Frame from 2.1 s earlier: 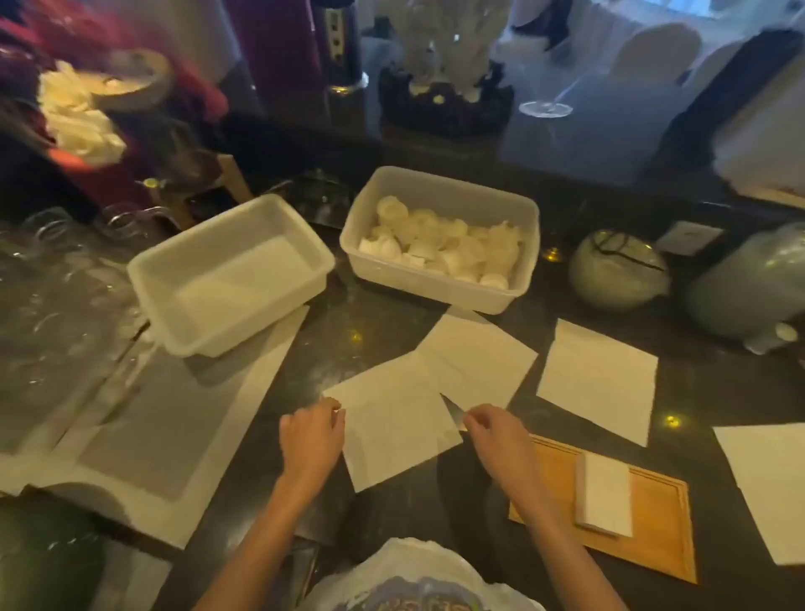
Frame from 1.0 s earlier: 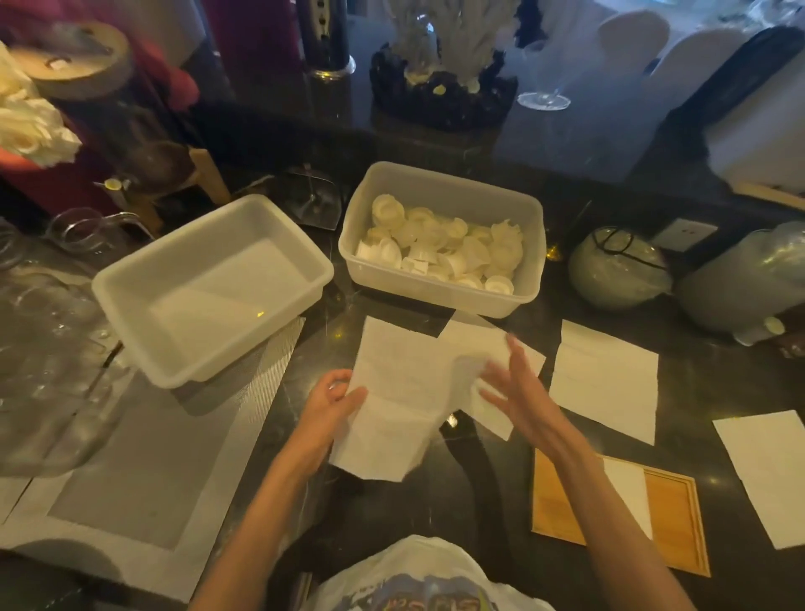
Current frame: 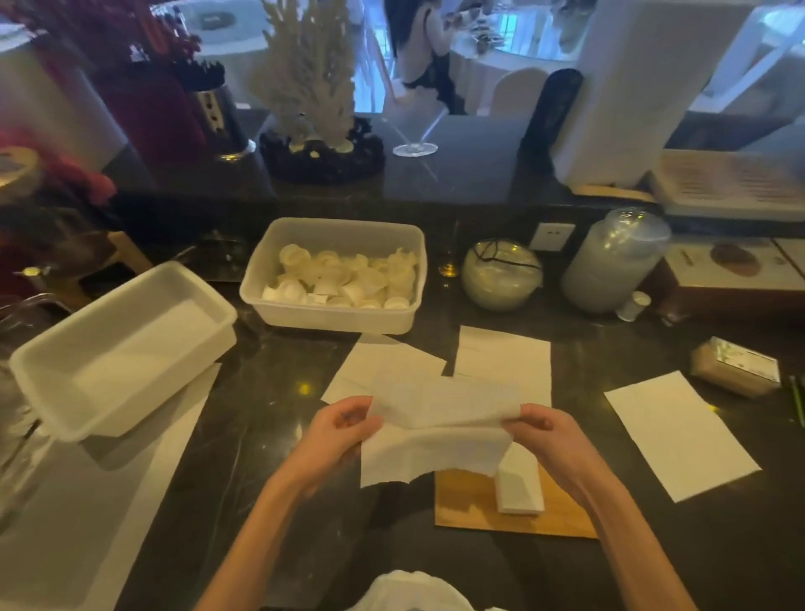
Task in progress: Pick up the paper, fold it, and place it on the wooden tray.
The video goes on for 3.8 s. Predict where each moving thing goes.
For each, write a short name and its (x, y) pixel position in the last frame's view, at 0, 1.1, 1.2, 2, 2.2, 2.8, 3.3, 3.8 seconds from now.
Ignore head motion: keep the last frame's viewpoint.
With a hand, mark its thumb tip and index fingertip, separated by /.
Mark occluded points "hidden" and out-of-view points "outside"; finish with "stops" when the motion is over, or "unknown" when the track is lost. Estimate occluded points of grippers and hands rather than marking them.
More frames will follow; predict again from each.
white paper napkin: (440, 425) (533, 413) (535, 413) (503, 421) (502, 424) (509, 419) (508, 415) (517, 426)
left hand: (378, 416)/(386, 404) (456, 398)/(472, 397) (443, 403)/(465, 416) (491, 379)/(486, 372) (491, 383)/(484, 373) (487, 385)/(484, 375) (479, 381)/(483, 371) (479, 386)/(499, 382)
right hand: (502, 422)/(491, 411) (603, 379)/(587, 374) (596, 377)/(588, 371) (536, 386)/(521, 389) (527, 394)/(527, 384) (535, 391)/(546, 378) (540, 389)/(544, 375) (544, 386)/(544, 374)

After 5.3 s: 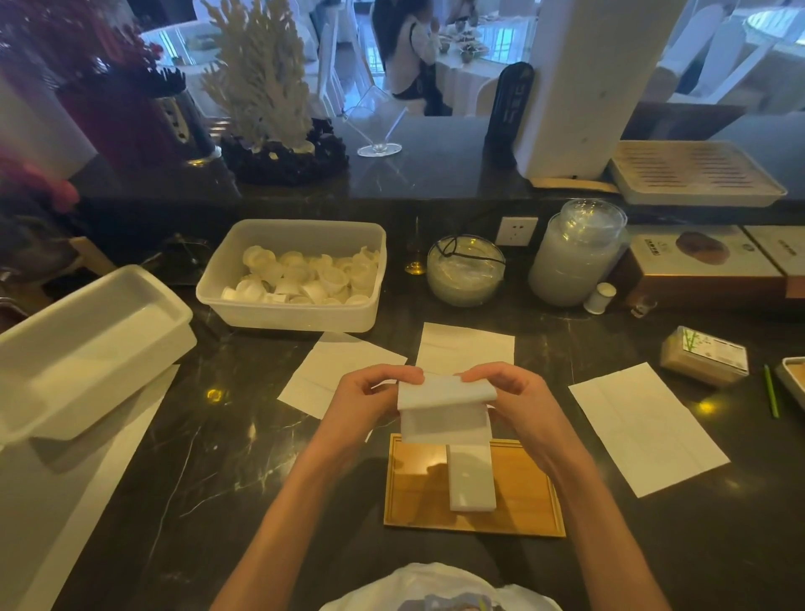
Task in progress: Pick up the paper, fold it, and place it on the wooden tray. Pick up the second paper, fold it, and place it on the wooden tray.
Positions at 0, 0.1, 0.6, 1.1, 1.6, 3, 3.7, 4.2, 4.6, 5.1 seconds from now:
white paper napkin: (445, 408) (442, 402) (438, 382) (437, 384) (436, 388) (457, 438) (472, 472) (471, 472) (471, 470) (470, 483)
left hand: (412, 382)/(424, 374) (413, 374)/(418, 360) (412, 388)/(415, 367) (409, 387)/(405, 367) (406, 389)/(401, 372) (445, 434)/(435, 418) (457, 465)/(449, 458) (457, 470)/(450, 464) (466, 469)/(448, 435) (362, 397)/(358, 401)
right hand: (468, 383)/(460, 377) (470, 379)/(460, 379) (463, 368)/(471, 328) (469, 376)/(470, 339) (467, 378)/(464, 349) (473, 423)/(472, 414) (492, 461)/(494, 447) (488, 459)/(489, 455) (480, 493)/(493, 447) (457, 410)/(453, 407)

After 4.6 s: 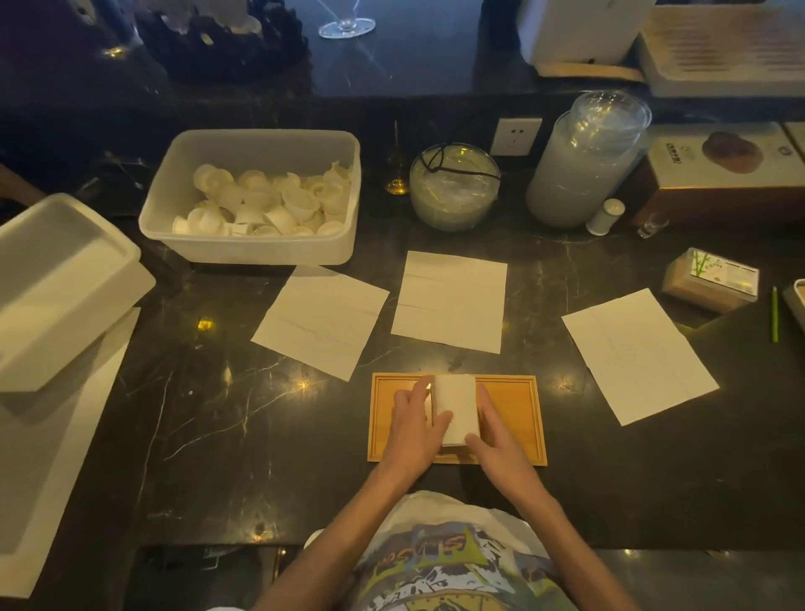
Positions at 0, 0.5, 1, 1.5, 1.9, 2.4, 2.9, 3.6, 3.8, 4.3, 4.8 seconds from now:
white paper napkin: (321, 320) (321, 320) (319, 317) (323, 302) (398, 379) (357, 390) (441, 368) (433, 386) (425, 382) (436, 362) (397, 364)
left hand: (450, 409)/(432, 374) (338, 340)/(335, 343) (280, 320)/(266, 315) (225, 295)/(230, 278) (368, 340)/(373, 328) (311, 350)/(314, 334) (363, 348)/(382, 337) (351, 339)/(363, 345) (346, 331)/(360, 332) (419, 368)/(428, 324) (394, 337)/(388, 325)
right hand: (464, 432)/(478, 385) (440, 352)/(436, 347) (361, 290)/(372, 280) (399, 299)/(406, 290) (458, 396)/(462, 359) (434, 355)/(424, 342) (515, 349)/(526, 305) (512, 342)/(504, 345) (508, 343)/(498, 343) (418, 339)/(390, 309) (417, 337)/(422, 321)

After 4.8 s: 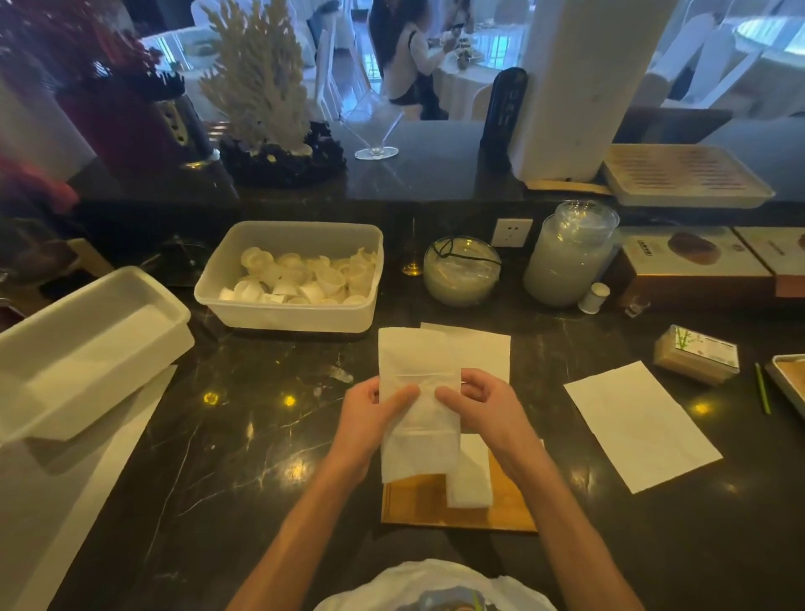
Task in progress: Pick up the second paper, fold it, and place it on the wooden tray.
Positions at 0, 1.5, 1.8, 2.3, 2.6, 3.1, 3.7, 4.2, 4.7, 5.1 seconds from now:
white paper napkin: (420, 403) (440, 395) (442, 399) (454, 405) (445, 399) (440, 397) (448, 403) (450, 428) (447, 432) (469, 478)
left hand: (416, 383)/(410, 374) (409, 368)/(411, 364) (409, 362)/(414, 350) (420, 367)/(436, 364) (423, 374)/(427, 357) (417, 380)/(418, 361) (418, 384)/(421, 369) (444, 415)/(446, 409) (430, 422)/(438, 433) (451, 478)/(446, 480)
right hand: (436, 382)/(440, 370) (468, 369)/(463, 363) (468, 367)/(465, 354) (483, 351)/(478, 339) (477, 359)/(471, 358) (466, 387)/(461, 378) (478, 382)/(466, 382) (456, 387)/(466, 337) (465, 435)/(472, 407) (488, 488)/(491, 472)

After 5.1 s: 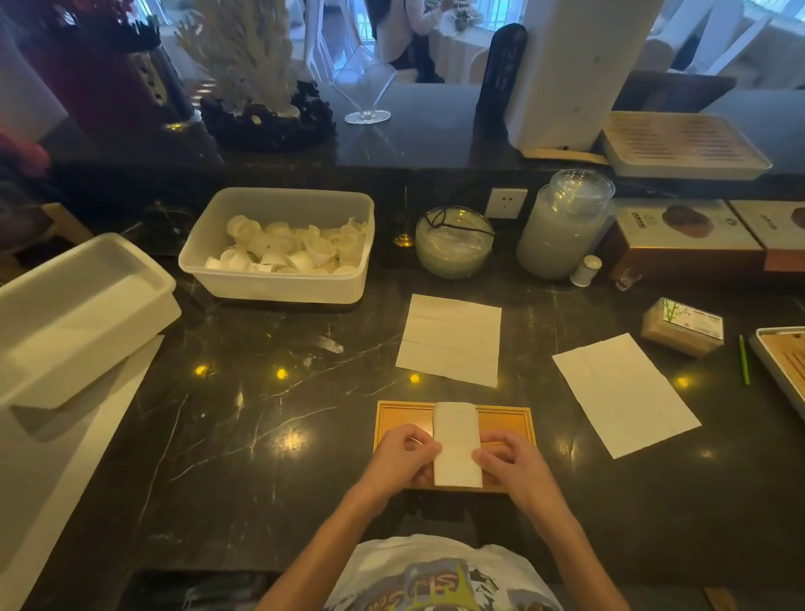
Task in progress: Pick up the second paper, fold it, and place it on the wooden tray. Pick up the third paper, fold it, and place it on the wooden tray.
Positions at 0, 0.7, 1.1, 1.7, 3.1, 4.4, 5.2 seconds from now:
white paper napkin: (450, 339) (450, 339) (450, 339) (450, 339) (453, 332) (442, 352) (445, 367)
left hand: (439, 443)/(434, 445) (426, 420)/(425, 429) (462, 428)/(438, 414) (459, 434)/(449, 419) (410, 351)/(397, 354) (400, 327)/(406, 329) (387, 357)/(397, 348)
right hand: (475, 452)/(478, 437) (492, 432)/(492, 420) (481, 421)/(476, 415) (478, 426)/(465, 427) (500, 358)/(503, 371) (503, 338)/(504, 336) (513, 358)/(508, 344)

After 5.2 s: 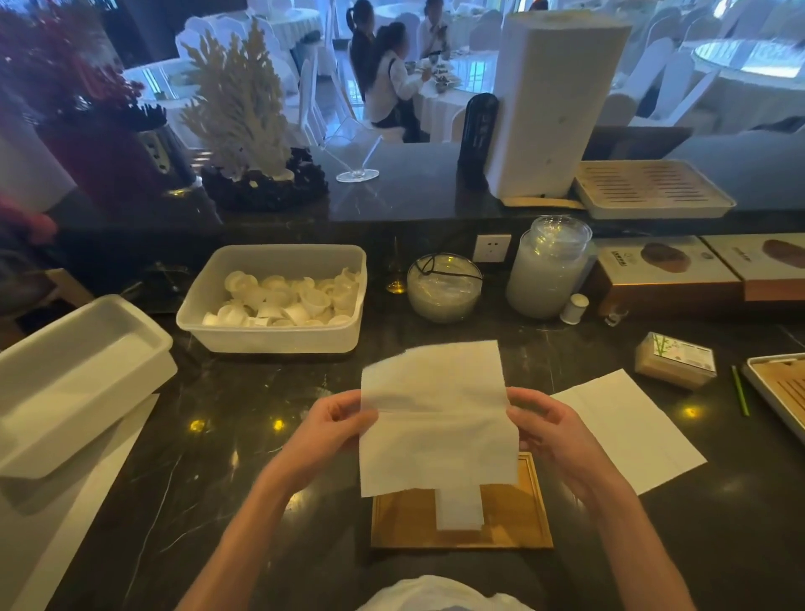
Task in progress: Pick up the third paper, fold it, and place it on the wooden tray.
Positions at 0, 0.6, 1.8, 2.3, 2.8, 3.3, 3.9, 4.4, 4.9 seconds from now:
white paper napkin: (438, 418) (439, 421) (450, 413) (455, 410) (456, 404) (443, 412) (450, 433) (456, 426) (446, 418)
left hand: (381, 410)/(391, 399) (371, 394)/(387, 375) (424, 370)/(431, 369) (424, 372)/(431, 366) (430, 376)/(437, 376) (419, 381)/(429, 383) (419, 390)/(433, 387) (430, 397)/(428, 374) (422, 399)/(419, 375)
right hand: (506, 404)/(500, 390) (507, 389)/(501, 386) (468, 386)/(468, 380) (468, 385)/(479, 372) (470, 376)/(482, 368) (475, 386)/(472, 379) (482, 392)/(480, 383) (495, 368)/(491, 359) (470, 401)/(468, 390)

